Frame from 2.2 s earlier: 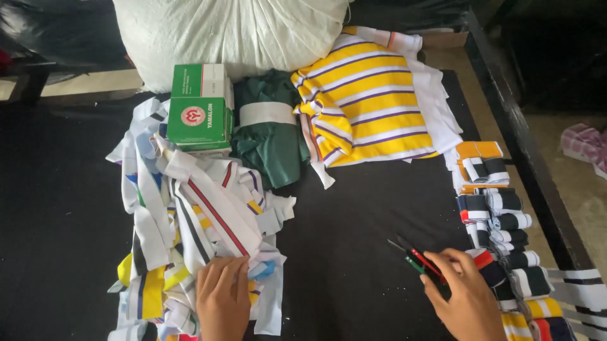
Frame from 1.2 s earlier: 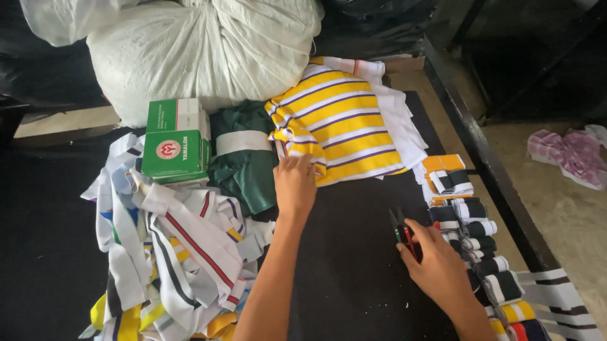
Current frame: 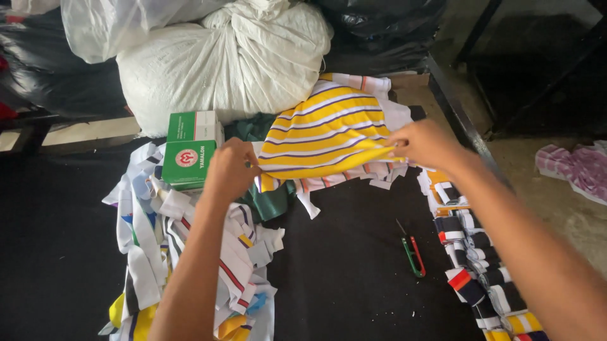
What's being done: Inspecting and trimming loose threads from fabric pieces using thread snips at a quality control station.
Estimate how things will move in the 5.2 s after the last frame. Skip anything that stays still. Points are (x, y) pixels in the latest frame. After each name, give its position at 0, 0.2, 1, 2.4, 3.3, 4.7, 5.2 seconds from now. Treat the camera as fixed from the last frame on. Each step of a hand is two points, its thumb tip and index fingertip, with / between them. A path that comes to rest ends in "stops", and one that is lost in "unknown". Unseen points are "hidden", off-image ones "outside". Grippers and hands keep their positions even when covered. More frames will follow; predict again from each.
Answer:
yellow, white and purple striped fabric piece: (327, 137) (331, 128) (330, 159) (335, 161) (338, 171) (337, 214) (244, 197)
left hand: (258, 169)/(254, 164) (248, 145)/(253, 146) (287, 176)/(292, 170) (345, 241)/(341, 243) (328, 232)/(324, 242) unknown
right hand: (396, 152)/(392, 150) (404, 130)/(397, 131) (377, 170)/(379, 165) (357, 200)/(355, 180) (365, 208)/(355, 208) (402, 37)/(390, 25) outside

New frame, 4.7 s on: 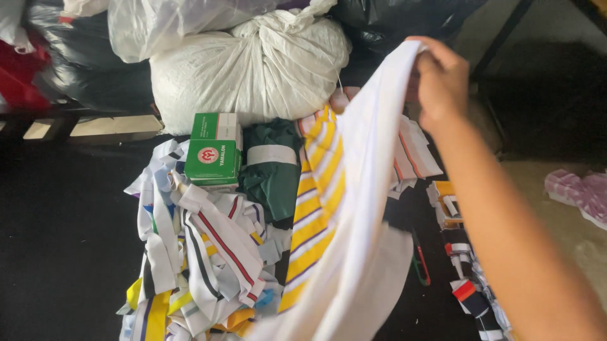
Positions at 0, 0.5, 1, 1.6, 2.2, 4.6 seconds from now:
yellow, white and purple striped fabric piece: (346, 213) (266, 186) (398, 208) (383, 144) (393, 197) (345, 286)
right hand: (418, 52)/(408, 40) outside unknown

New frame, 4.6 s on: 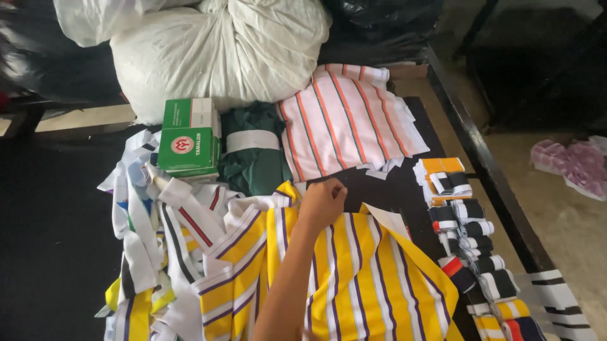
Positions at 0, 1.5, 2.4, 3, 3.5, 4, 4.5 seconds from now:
yellow, white and purple striped fabric piece: (337, 275) (292, 279) (370, 251) (324, 281) (313, 278) (326, 289) (318, 289)
left hand: (344, 190)/(345, 193) (316, 280)/(320, 294) (337, 222)/(334, 218) (248, 263)/(240, 283) (329, 311)/(317, 287) (267, 287)/(267, 305) (264, 262)/(267, 265)
right hand: outside/(291, 332) (378, 303)/(376, 286) (476, 272)/(489, 252) (429, 295)/(415, 275) (402, 298)/(389, 280) (403, 277)/(388, 264) (398, 262)/(392, 260)

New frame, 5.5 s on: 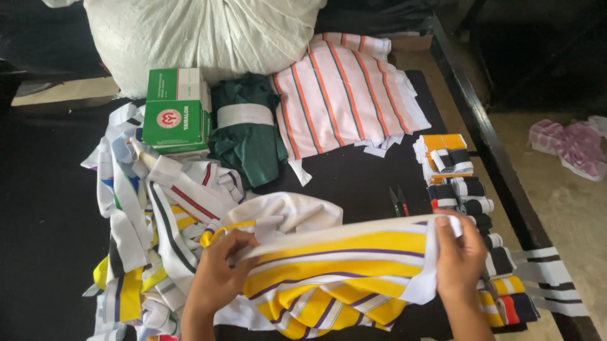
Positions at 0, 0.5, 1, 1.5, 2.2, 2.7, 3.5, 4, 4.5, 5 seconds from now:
red and green thread snips: (399, 205) (399, 205) (399, 205) (399, 205) (399, 205) (399, 205) (403, 208) (400, 221) (394, 236) (393, 247)
yellow, white and purple striped fabric piece: (327, 270) (309, 267) (313, 270) (298, 267) (297, 262) (293, 265) (298, 264) (300, 260) (294, 265) (290, 265)
left hand: (258, 252)/(256, 245) (223, 230)/(229, 234) (268, 239)/(260, 225) (353, 264)/(351, 262) (349, 255)/(347, 255) (347, 257)/(348, 259) (356, 234)/(343, 235) (370, 271)/(376, 256) (356, 269)/(361, 240) (355, 270)/(360, 242)
right hand: (438, 218)/(437, 214) (418, 231)/(414, 227) (394, 241)/(388, 237) (386, 264)/(371, 253) (484, 264)/(473, 261) unknown

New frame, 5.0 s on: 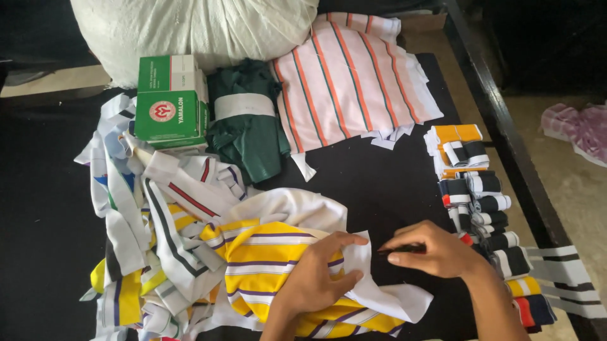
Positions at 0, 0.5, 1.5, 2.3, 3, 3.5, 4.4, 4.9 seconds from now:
red and green thread snips: (402, 249) (396, 253) (392, 256) (391, 256) (389, 258) (388, 259) (396, 258) (395, 258)
left hand: (360, 273)/(366, 243) (364, 275)/(370, 245) (365, 276)/(371, 242) (366, 277)/(373, 243) (366, 277)/(373, 243) (368, 278)/(373, 243) (365, 271)/(374, 256) (370, 270)/(371, 260)
right hand: (389, 260)/(378, 252) (379, 263)/(371, 263) (376, 266)/(371, 268) (375, 267)/(368, 269) (370, 268)/(365, 272) (372, 269)/(370, 275) (390, 265)/(378, 261) (387, 265)/(375, 264)

